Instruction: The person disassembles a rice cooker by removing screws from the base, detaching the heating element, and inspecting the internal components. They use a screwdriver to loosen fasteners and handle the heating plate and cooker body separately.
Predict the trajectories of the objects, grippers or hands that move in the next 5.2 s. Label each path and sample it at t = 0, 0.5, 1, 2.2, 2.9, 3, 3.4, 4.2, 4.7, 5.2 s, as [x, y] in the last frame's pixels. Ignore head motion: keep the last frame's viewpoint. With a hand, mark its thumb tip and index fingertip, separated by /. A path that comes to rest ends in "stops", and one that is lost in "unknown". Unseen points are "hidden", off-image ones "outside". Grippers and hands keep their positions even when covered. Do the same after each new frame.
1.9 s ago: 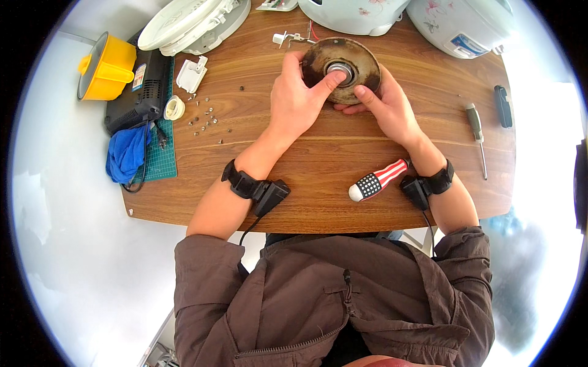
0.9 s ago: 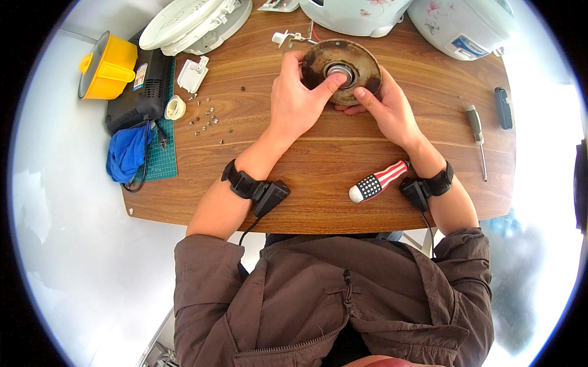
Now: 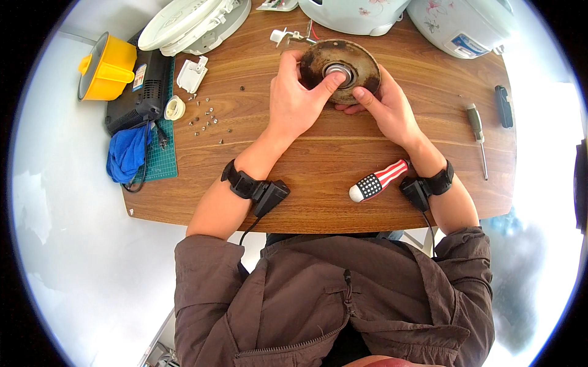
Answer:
round metal heating plate with lever: [340, 72] [339, 72] [339, 71] [370, 53] [329, 72] [334, 74] [329, 74] [325, 71] [330, 75] [331, 76]
American flag handle screwdriver: [379, 180] [379, 180] [379, 180] [379, 180] [379, 180] [379, 180] [373, 188] [431, 50] [447, 59] [459, 72]
left hand: [343, 76]/[314, 59] [343, 75]/[314, 59] [343, 75]/[313, 60] [350, 112]/[334, 46] [285, 53]/[336, 49] [281, 51]/[346, 49] [263, 50]/[345, 44] [268, 45]/[344, 40] [277, 45]/[350, 46] [281, 46]/[347, 43]
right hand: [354, 86]/[351, 72] [352, 86]/[350, 72] [353, 86]/[350, 71] [373, 74]/[388, 50] [375, 82]/[378, 60] [373, 99]/[376, 77] [377, 196]/[359, 174] [435, 55]/[478, 7] [468, 74]/[518, 25] unknown

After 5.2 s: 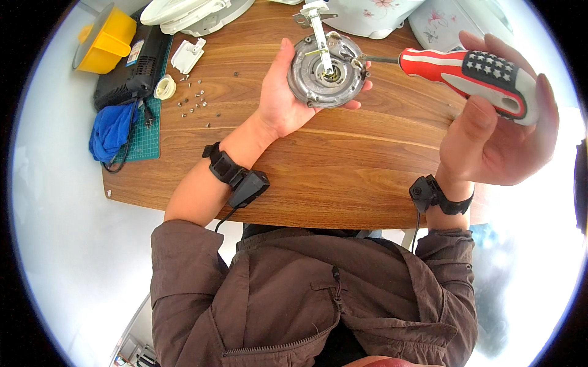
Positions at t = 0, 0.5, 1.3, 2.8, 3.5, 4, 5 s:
round metal heating plate with lever: [328, 71] [322, 67] [320, 65] [316, 65] [316, 64] [321, 67] [312, 61]
American flag handle screwdriver: [457, 73] [429, 73] [412, 60] [430, 56] [430, 53] [441, 54] [428, 52]
left hand: [284, 34]/[348, 41] [281, 36]/[343, 43] [280, 36]/[336, 42] [281, 37]/[333, 43] [280, 37]/[332, 41] [285, 37]/[338, 44] [272, 36]/[326, 34]
right hand: [480, 106]/[547, 69] [425, 110]/[474, 60] [435, 77]/[456, 35] [453, 51]/[464, 14] [440, 50]/[453, 0] [458, 60]/[465, 22] [452, 65]/[471, 9]

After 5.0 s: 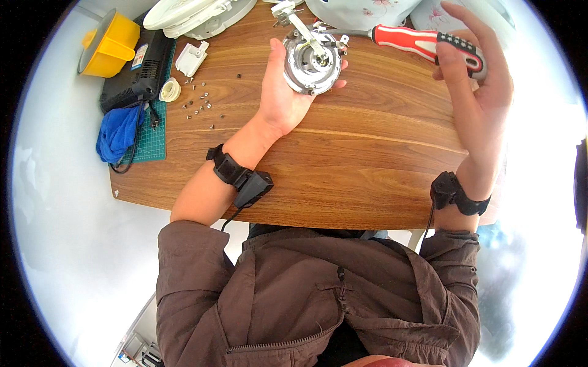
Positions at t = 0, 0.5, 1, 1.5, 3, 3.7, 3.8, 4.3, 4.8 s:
American flag handle screwdriver: [424, 47] [426, 49] [427, 51] [396, 78] [381, 96] [382, 88] [384, 89] [382, 87] [388, 86]
right hand: [450, 59]/[465, 1] [446, 61]/[449, 17] [440, 59]/outside [415, 84]/[393, 38] [392, 113]/[367, 65] [386, 93]/[378, 59] [388, 92]/[380, 58] [386, 93]/[377, 59] [390, 92]/[383, 57]

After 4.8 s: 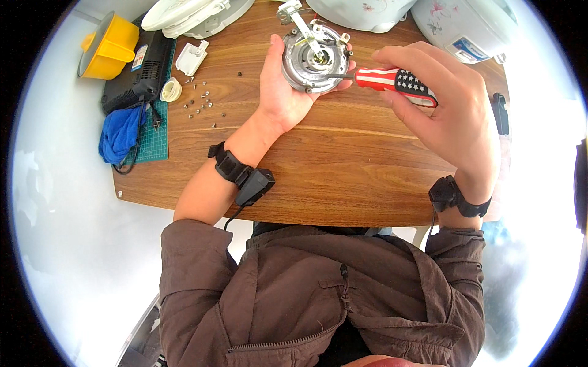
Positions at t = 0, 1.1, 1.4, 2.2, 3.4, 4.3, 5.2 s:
American flag handle screwdriver: [391, 83] [405, 69] [404, 68] [391, 67] [398, 72] [405, 71] [371, 88]
right hand: [393, 88]/[385, 52] [405, 76]/[396, 38] [400, 78]/[396, 38] [389, 79]/[383, 43] [395, 77]/[386, 47] [409, 75]/[398, 42] [384, 96]/[370, 77]

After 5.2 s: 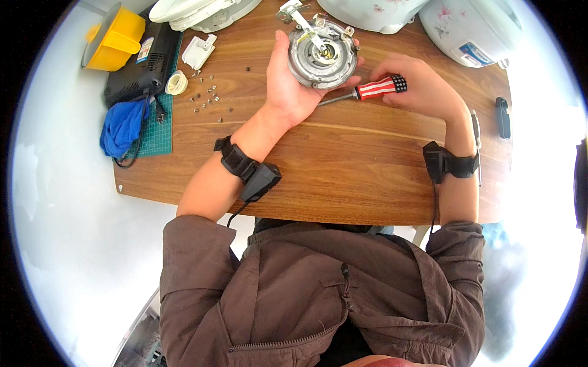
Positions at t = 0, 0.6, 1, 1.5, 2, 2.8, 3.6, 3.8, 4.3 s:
round metal heating plate with lever: [322, 55] [320, 53] [349, 82] [359, 99] [358, 94] [358, 90] [344, 69] [342, 68] [348, 67]
American flag handle screwdriver: [379, 88] [396, 79] stops
left hand: [275, 30]/[340, 29] [271, 29]/[338, 26] [299, 37]/[374, 57] [326, 54]/[385, 84] [344, 69]/[382, 76] [363, 105]/[370, 79] [343, 78]/[364, 47] [342, 80]/[365, 56] [348, 80]/[370, 75]
right hand: [391, 96]/[377, 77] [379, 72]/[377, 49] [380, 31]/[377, 9] [373, 34]/[368, 10] [374, 38]/[368, 7] [369, 50]/[365, 15] [386, 40]/[357, 32] [374, 49]/[354, 36] [371, 48]/[353, 36]

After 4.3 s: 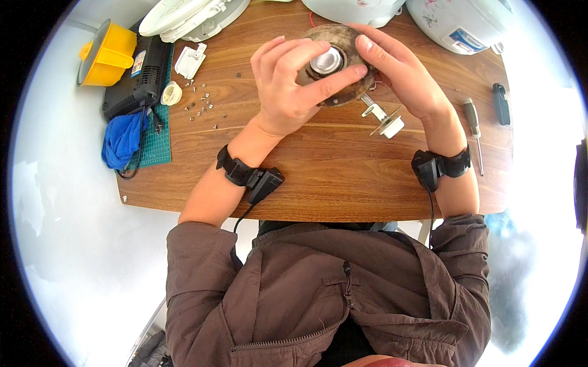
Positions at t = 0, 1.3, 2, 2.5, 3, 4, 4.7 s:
round metal heating plate with lever: [335, 65] [340, 71] [293, 38] [299, 44] [302, 45] [310, 52] [309, 53]
American flag handle screwdriver: [385, 72] [385, 72] [385, 72] [372, 76] [371, 77] [386, 56] [355, 65]
left hand: [337, 78]/[358, 71] [334, 81]/[341, 68] [308, 47]/[286, 30] [296, 42]/[295, 32] [295, 40]/[298, 33] [282, 37]/[296, 29] [299, 41]/[304, 30]
right hand: [355, 43]/[338, 33] [350, 44]/[337, 52] [378, 69]/[376, 38] [386, 83]/[381, 61] [385, 83]/[387, 67] [387, 64]/[399, 39] [362, 84]/[368, 71]

